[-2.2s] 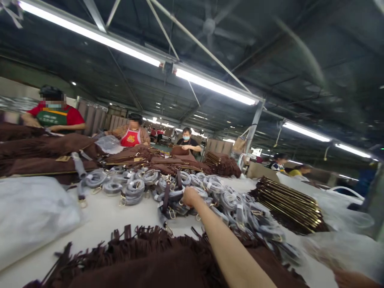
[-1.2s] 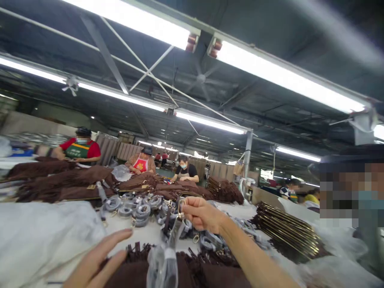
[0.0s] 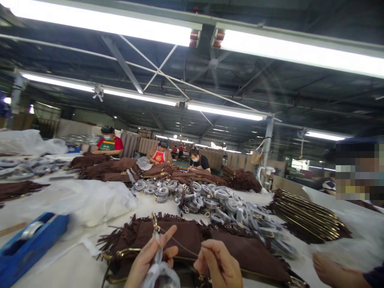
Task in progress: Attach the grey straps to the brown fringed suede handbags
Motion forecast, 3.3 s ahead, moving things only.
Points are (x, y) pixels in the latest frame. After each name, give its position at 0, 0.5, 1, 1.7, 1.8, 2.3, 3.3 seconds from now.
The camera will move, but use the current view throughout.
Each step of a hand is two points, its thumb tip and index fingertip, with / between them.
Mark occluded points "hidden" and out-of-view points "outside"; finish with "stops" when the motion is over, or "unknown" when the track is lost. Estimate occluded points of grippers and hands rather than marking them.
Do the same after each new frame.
coiled grey strap with gold clasps: (160, 270) (179, 275) outside (187, 279) (188, 281) outside outside
left hand: (162, 238)/(167, 240) (183, 258)/(182, 281) (178, 258)/(181, 271) (182, 274)/(187, 284) (188, 278)/(194, 274) (188, 245)/(189, 261) (153, 237)/(154, 242)
right hand: (205, 250)/(199, 251) (195, 249)/(187, 251) (198, 246)/(197, 239) (187, 269)/(193, 247) (186, 268)/(193, 260) (200, 261)/(201, 243) (172, 248)/(170, 256)

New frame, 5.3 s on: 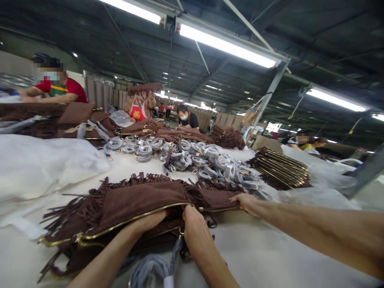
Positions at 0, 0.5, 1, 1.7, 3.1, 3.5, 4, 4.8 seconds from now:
brown fringed suede handbag: (135, 206) (130, 209) (132, 206) (124, 212) (126, 207) stops
right hand: (191, 218)/(181, 217) (190, 215)/(183, 219) (189, 215)/(180, 214) (191, 213)/(186, 216) (197, 214)/(191, 214) (195, 215)/(189, 217) (194, 213)/(189, 216) (192, 213)/(188, 220)

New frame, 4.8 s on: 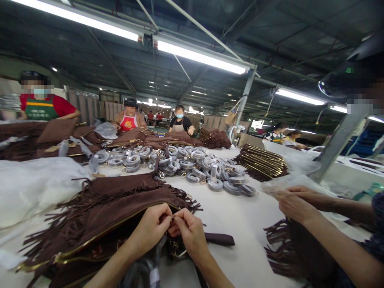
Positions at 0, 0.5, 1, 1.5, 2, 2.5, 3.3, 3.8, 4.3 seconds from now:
brown fringed suede handbag: (113, 220) (110, 222) (134, 212) (128, 218) (133, 224) (132, 222) (132, 222) (119, 225) (119, 230)
left hand: (169, 218)/(169, 225) (168, 216)/(174, 220) (104, 222)/(115, 222) (84, 236)/(99, 229) outside/(41, 285) outside outside unknown
right hand: (174, 215)/(173, 222) (171, 228)/(166, 229) unknown

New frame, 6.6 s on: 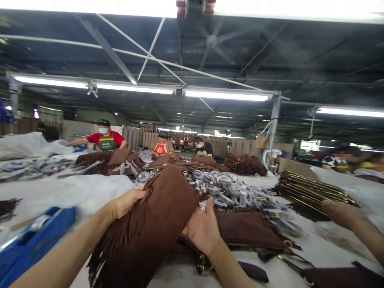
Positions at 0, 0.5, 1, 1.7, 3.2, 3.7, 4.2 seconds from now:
brown fringed suede handbag with tag: (150, 228) (160, 201) (163, 192) (160, 215) (157, 224) (149, 225) (149, 225)
left hand: (154, 198)/(155, 195) (163, 181)/(163, 179) (166, 171)/(165, 170) (156, 196)/(162, 184) (119, 246)/(134, 231) (82, 239)/(86, 238) unknown
right hand: (205, 198)/(183, 199) (201, 181)/(194, 181) (203, 179)/(197, 177) (196, 201)/(192, 200) (203, 231)/(207, 244) unknown

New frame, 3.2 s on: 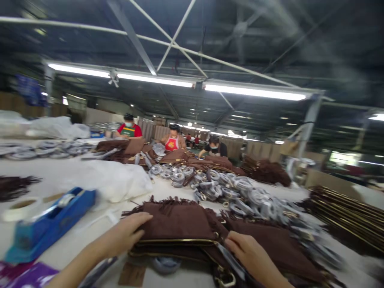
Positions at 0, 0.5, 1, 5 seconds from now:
brown fringed suede handbag with tag: (177, 224) (169, 224) stops
left hand: (137, 238)/(150, 224) (101, 221)/(105, 221) unknown

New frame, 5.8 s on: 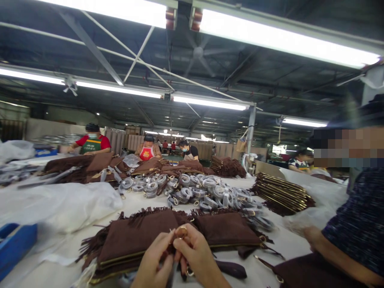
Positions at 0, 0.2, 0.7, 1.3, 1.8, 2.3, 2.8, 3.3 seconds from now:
brown fringed suede handbag with tag: (138, 238) (138, 238) (138, 238) (152, 232) (144, 234) (143, 231) (143, 234) (140, 235)
coiled grey strap with gold clasps: (171, 264) (175, 262) outside (181, 265) (167, 234) stops
left hand: (176, 250)/(182, 234) (178, 236)/(182, 248) (184, 214)/(179, 227) (140, 225)/(137, 233) (134, 220)/(129, 227) (130, 225)/(135, 218) (115, 251)/(130, 237) (123, 242)/(126, 237)
right hand: (173, 240)/(175, 240) (175, 242)/(180, 243) (181, 230)/(176, 233) (164, 246)/(165, 259) (147, 239)/(145, 245) (132, 237)/(135, 244) (130, 238)/(134, 244) (134, 244)/(134, 251)

